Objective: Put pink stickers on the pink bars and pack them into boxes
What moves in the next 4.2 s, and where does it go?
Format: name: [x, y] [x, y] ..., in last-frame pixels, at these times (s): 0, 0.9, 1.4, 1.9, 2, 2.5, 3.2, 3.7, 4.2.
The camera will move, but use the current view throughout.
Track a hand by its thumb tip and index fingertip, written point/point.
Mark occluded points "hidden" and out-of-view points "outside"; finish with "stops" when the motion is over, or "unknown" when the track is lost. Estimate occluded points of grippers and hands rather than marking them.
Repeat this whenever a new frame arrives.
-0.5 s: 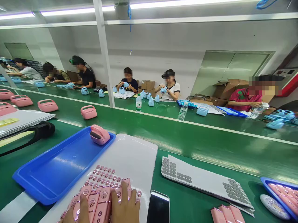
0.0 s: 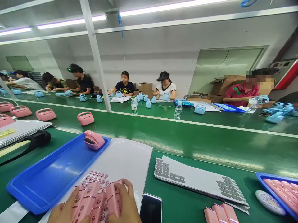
bunch of pink bars: [115, 198] outside outside outside outside outside outside outside outside
right hand: outside/[112, 188] outside outside unknown

